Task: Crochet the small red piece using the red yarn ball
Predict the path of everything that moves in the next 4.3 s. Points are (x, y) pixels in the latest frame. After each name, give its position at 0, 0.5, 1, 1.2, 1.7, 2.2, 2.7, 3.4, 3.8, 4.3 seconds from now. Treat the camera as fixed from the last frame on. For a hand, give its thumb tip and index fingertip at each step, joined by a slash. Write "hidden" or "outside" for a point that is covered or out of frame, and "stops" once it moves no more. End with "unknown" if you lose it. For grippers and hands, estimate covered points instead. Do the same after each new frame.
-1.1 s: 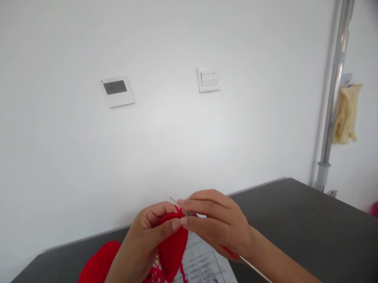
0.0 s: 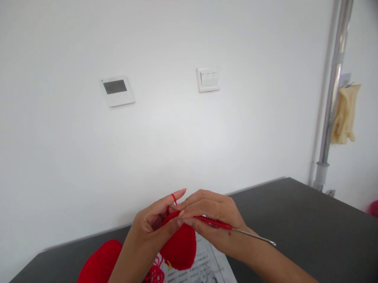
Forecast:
red-handled crochet hook: (220, 224) (221, 232) (221, 222) (220, 222) (219, 221) (216, 206) (223, 208) (217, 224) (210, 230) (202, 244)
small red crocheted piece: (179, 242) (174, 246) (178, 232) (176, 237) (173, 244) (169, 253) (170, 258) (178, 253) (177, 238) (170, 228)
left hand: (185, 212)/(181, 189) (182, 212)/(180, 189) (180, 208)/(178, 192) (180, 206)/(176, 190) (178, 209)/(176, 191) (178, 217)/(180, 198) (183, 229)/(186, 209) (184, 223)/(190, 218) (178, 212)/(181, 201) (170, 204)/(170, 194)
right hand: (187, 219)/(177, 222) (187, 223)/(174, 224) (187, 216)/(177, 221) (187, 217)/(177, 221) (186, 221)/(178, 222) (193, 216)/(190, 215) (201, 223)/(197, 228) (197, 231)/(188, 241) (188, 227)/(184, 235) (181, 226)/(174, 227)

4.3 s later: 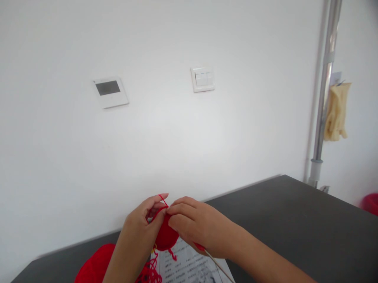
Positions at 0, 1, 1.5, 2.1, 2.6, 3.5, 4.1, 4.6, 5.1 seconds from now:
red-handled crochet hook: (198, 245) (204, 218) (199, 239) (212, 238) (212, 238) (220, 216) (215, 225) (219, 218) (202, 233)
small red crocheted piece: (166, 230) (167, 235) (166, 228) (162, 242) (165, 245) (162, 258) (168, 247) (167, 252) (168, 231)
left hand: (166, 206)/(166, 196) (170, 208)/(171, 198) (168, 202)/(167, 193) (171, 213)/(172, 198) (171, 216)/(170, 201) (172, 228)/(179, 210) (178, 216)/(178, 205) (180, 223)/(180, 210) (172, 207)/(171, 198)
right hand: (177, 228)/(170, 229) (180, 219)/(173, 224) (176, 223)/(168, 225) (178, 231)/(169, 232) (180, 230)/(171, 227) (192, 228)/(186, 236) (192, 227)/(182, 234) (192, 229)/(186, 237) (180, 225)/(174, 231)

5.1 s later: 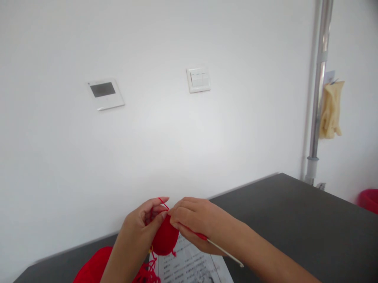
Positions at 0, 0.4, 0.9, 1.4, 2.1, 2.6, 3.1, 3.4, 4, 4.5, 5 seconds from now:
red-handled crochet hook: (198, 234) (191, 249) (204, 220) (197, 237) (194, 247) (200, 235) (201, 245) (202, 259) (195, 246) (197, 237) (200, 222)
small red crocheted piece: (165, 233) (162, 229) (153, 236) (159, 230) (159, 224) (164, 233) (161, 239) (155, 247) (161, 226) (163, 235) (165, 227)
left hand: (168, 209)/(168, 200) (163, 205)/(163, 195) (162, 208)/(163, 198) (163, 204)/(163, 196) (160, 204)/(161, 195) (166, 208)/(168, 195) (168, 204)/(169, 204) (165, 205)/(166, 208) (162, 198)/(164, 197) (168, 207)/(171, 198) (165, 207)/(168, 196)
right hand: (176, 227)/(170, 233) (169, 229)/(163, 228) (174, 222)/(168, 227) (172, 225)/(164, 227) (171, 224)/(164, 221) (173, 225)/(166, 224) (173, 234)/(167, 234) (173, 240)/(166, 239) (173, 223)/(164, 219) (173, 228)/(167, 227) (176, 219)/(167, 222)

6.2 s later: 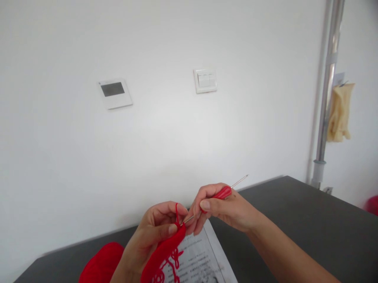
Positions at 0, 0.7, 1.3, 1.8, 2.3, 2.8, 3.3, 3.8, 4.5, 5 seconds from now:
red-handled crochet hook: (217, 197) (221, 203) (217, 221) (229, 197) (216, 197) (230, 251) (222, 226) (208, 236) (196, 252) (213, 235)
small red crocheted piece: (164, 252) (168, 252) (176, 222) (176, 240) (158, 238) (160, 242) (171, 239) (177, 222) (182, 215) (178, 228)
left hand: (177, 228)/(183, 213) (184, 229)/(188, 217) (179, 204)/(179, 194) (187, 219)/(185, 205) (176, 207)/(174, 198) (177, 220)/(176, 209) (181, 215)/(180, 192) (176, 203)/(178, 191) (176, 203)/(173, 203) (170, 200)/(171, 200)
right hand: (200, 203)/(196, 215) (202, 218)/(197, 222) (192, 216)/(183, 225) (203, 206)/(198, 215) (195, 201)/(190, 207) (189, 239)/(181, 233) (184, 225)/(178, 225) (183, 217)/(175, 214) (176, 236)/(173, 230) (184, 221)/(173, 216)

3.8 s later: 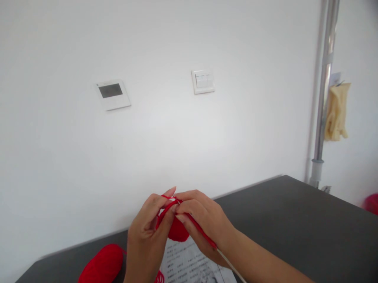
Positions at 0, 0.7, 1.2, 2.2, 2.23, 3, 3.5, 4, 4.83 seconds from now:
red-handled crochet hook: (206, 237) (194, 252) (211, 236) (209, 242) (209, 242) (214, 238) (213, 242) (215, 223) (223, 239)
small red crocheted piece: (176, 223) (180, 216) (177, 229) (161, 245) (159, 246) (153, 251) (154, 244) (142, 250) (144, 251)
left hand: (175, 204)/(177, 191) (175, 203)/(172, 203) (169, 200)/(170, 201) (171, 217)/(170, 195) (172, 219)/(170, 196) (170, 223)/(168, 199) (170, 216)/(167, 194) (167, 223)/(165, 210) (165, 228)/(168, 220)
right hand: (182, 217)/(173, 215) (175, 236)/(172, 231) (182, 222)/(171, 217) (175, 233)/(164, 231) (174, 235)/(164, 232) (177, 240)/(167, 237) (176, 239)/(168, 238) (180, 229)/(171, 234) (189, 245)/(177, 252)

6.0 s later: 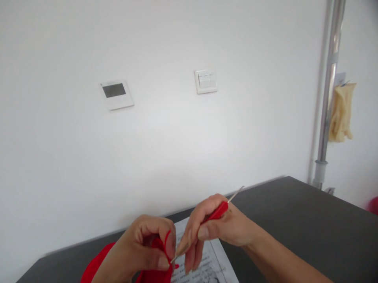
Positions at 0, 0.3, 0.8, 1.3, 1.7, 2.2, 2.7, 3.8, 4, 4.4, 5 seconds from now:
red-handled crochet hook: (214, 216) (209, 218) (224, 267) (222, 245) (217, 228) (217, 228) (223, 219) (217, 207) (218, 207) (220, 203) (226, 206)
small red crocheted piece: (155, 266) (151, 261) (164, 253) (168, 249) (175, 237) (180, 233) (183, 232) (184, 232) (182, 232) (180, 237) (180, 235)
left hand: (171, 257)/(167, 257) (164, 240)/(161, 238) (177, 232)/(174, 220) (183, 224)/(182, 206) (182, 212)/(178, 190) (182, 211)/(177, 190) (180, 214)/(180, 192) (179, 210)/(178, 194) (178, 209)/(176, 192) (178, 211)/(177, 196) (178, 210)/(180, 198)
right hand: (199, 233)/(191, 241) (190, 226)/(180, 231) (181, 250)/(172, 241) (182, 236)/(176, 231) (185, 223)/(174, 223) (187, 219)/(175, 220) (191, 215)/(183, 215) (189, 211)/(187, 209) (190, 210)/(187, 209) (195, 210)/(193, 209) (198, 212)/(192, 216)

